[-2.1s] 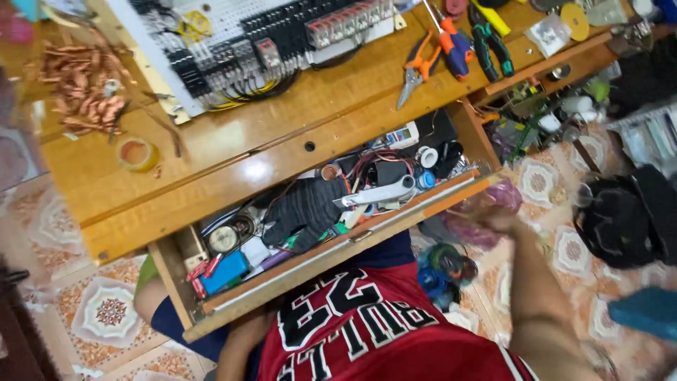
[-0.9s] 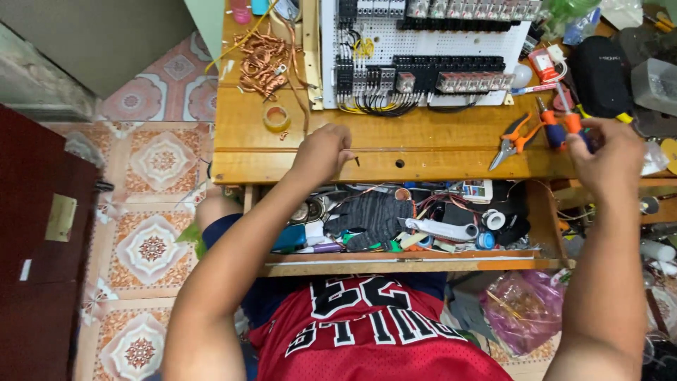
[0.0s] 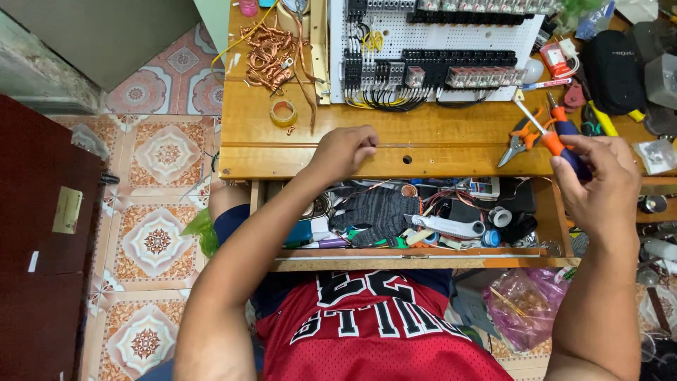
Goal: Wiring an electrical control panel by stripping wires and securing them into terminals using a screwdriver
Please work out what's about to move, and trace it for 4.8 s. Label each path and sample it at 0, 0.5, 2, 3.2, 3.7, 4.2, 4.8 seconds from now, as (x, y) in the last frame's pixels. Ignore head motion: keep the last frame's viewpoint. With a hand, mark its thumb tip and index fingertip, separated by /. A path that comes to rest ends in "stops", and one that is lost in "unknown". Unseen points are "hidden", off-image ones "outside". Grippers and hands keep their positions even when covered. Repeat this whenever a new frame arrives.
long screwdriver with blue and orange handle: (552, 143) (405, 151) (207, 137) (231, 150) (206, 149) (228, 153) (221, 148)
left hand: (372, 153)/(373, 148) (287, 175)/(293, 171) (219, 169)/(208, 163) (222, 150)/(227, 145) (217, 148)/(224, 145) (208, 143)/(218, 144) (205, 145)/(220, 147)
right hand: (557, 158)/(565, 139) (401, 135)/(413, 94) (90, 128)/(109, 135) (119, 134)/(132, 145) (121, 150)/(121, 147) (100, 136)/(114, 150) (140, 152)/(162, 143)

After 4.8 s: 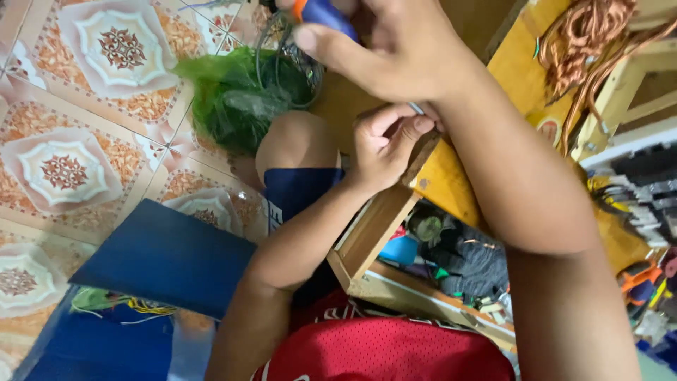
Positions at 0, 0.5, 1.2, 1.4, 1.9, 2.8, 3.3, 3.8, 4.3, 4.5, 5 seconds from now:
long screwdriver with blue and orange handle: (336, 25) (410, 99) (403, 96) (371, 69) (365, 74) (359, 82) (324, 37) (331, 19) (370, 91) (363, 80) (366, 74)
left hand: (428, 113)/(434, 124) (428, 112)/(430, 112) (422, 117)/(429, 113) (427, 125)/(433, 110) (425, 123)/(431, 112) (425, 123)/(430, 118) (423, 130)/(423, 121) (426, 127)/(431, 124) (421, 128)/(422, 122) (402, 124)/(397, 111) (268, 12)/(274, 16)
right hand: (300, 20)/(355, 40) (305, 16)/(324, 49) (314, 20)/(339, 38) (311, 15)/(341, 48) (309, 25)/(343, 69) (293, 30)/(276, 30) (282, 49)/(307, 19) (284, 26)/(325, 17) (287, 50)/(276, 42) (283, 65)/(281, 43) (288, 33)/(282, 44)

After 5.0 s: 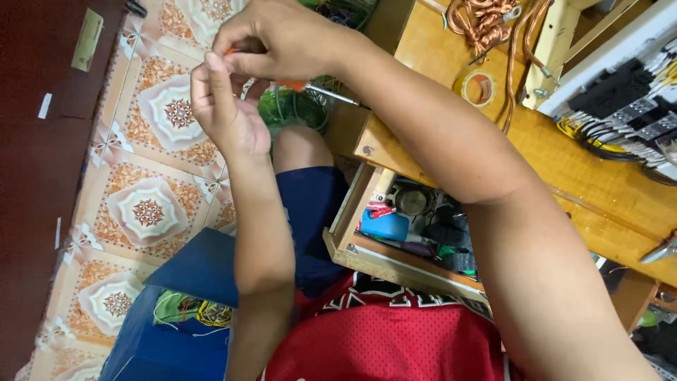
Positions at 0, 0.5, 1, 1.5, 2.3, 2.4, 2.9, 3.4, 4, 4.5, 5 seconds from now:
long screwdriver with blue and orange handle: (294, 84) (256, 73) (244, 75) (273, 85) (275, 71) (277, 73) (287, 79) (280, 71) (284, 70) (288, 74) (293, 74)
left hand: (210, 59)/(224, 62) (222, 61)/(228, 67) (210, 63)/(218, 61) (215, 69)/(218, 59) (218, 64)/(217, 40) (217, 60)/(217, 36) (220, 59)/(221, 32) (220, 56)/(224, 38) (223, 60)/(228, 36) (229, 57)/(228, 25) (239, 62)/(238, 35)
right hand: (219, 67)/(224, 76) (245, 90)/(237, 59) (236, 76)/(208, 50) (253, 89)/(250, 58) (278, 94)/(279, 67) (280, 98)/(286, 66) (272, 81)/(283, 91) (281, 99)/(287, 66) (275, 102)/(277, 72) (267, 91)/(282, 57) (237, 38)/(218, 46)

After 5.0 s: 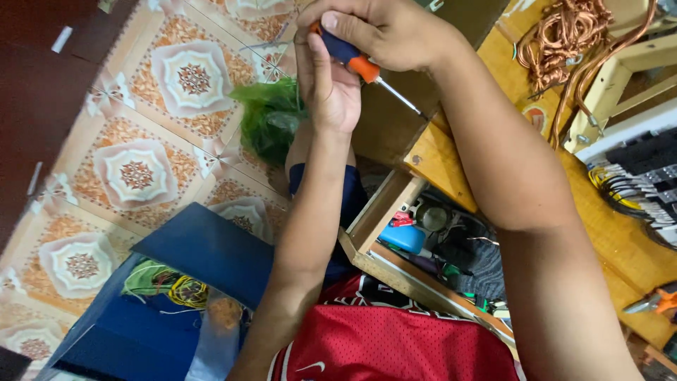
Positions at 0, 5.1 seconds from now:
left hand: (310, 43)/(316, 16) (406, 112)/(399, 101)
right hand: (328, 20)/(300, 22) (513, 194)/(481, 164)

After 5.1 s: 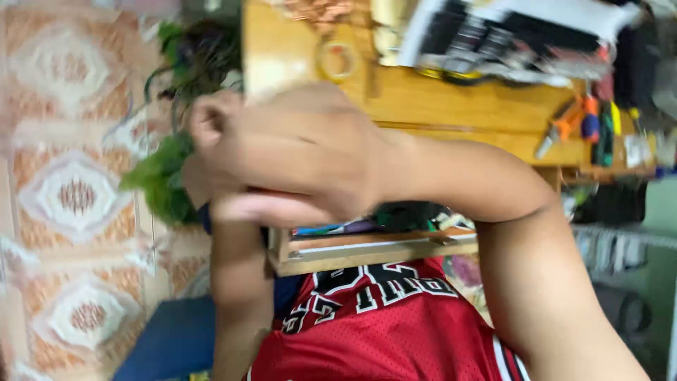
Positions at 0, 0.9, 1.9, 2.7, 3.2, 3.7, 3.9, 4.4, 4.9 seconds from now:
thin copper wire strand: hidden hidden (485, 209) (563, 260) (476, 158) (341, 130) (390, 114) (238, 68) (385, 84)
left hand: (246, 122)/(238, 114) (366, 217)/(361, 211) (503, 278)/(500, 272) (535, 277)/(573, 258) (379, 208)/(387, 201) (188, 144)/(196, 139) (175, 138)/(180, 136) (150, 132)/(188, 117) (247, 158)/(248, 156)

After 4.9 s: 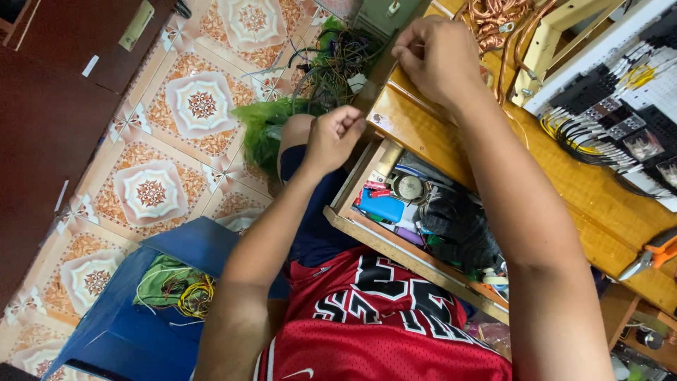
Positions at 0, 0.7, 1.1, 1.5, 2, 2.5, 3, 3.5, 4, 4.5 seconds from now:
left hand: (361, 124)/(362, 122) (380, 43)/(378, 46) (369, 102)/(372, 96) (384, 43)/(382, 45) (367, 88)/(364, 91) (350, 96)/(351, 88) (367, 87)/(377, 72) (367, 65)/(368, 58) (359, 74)/(358, 75) (365, 88)/(368, 86)
right hand: (400, 51)/(399, 51) (399, 62)/(405, 62) (397, 60)/(403, 62) (395, 62)/(401, 62) (396, 63)/(399, 64) (389, 62)/(391, 64) (400, 60)/(403, 56) (397, 65)/(404, 63) (401, 64)/(408, 63) (395, 62)/(394, 61)

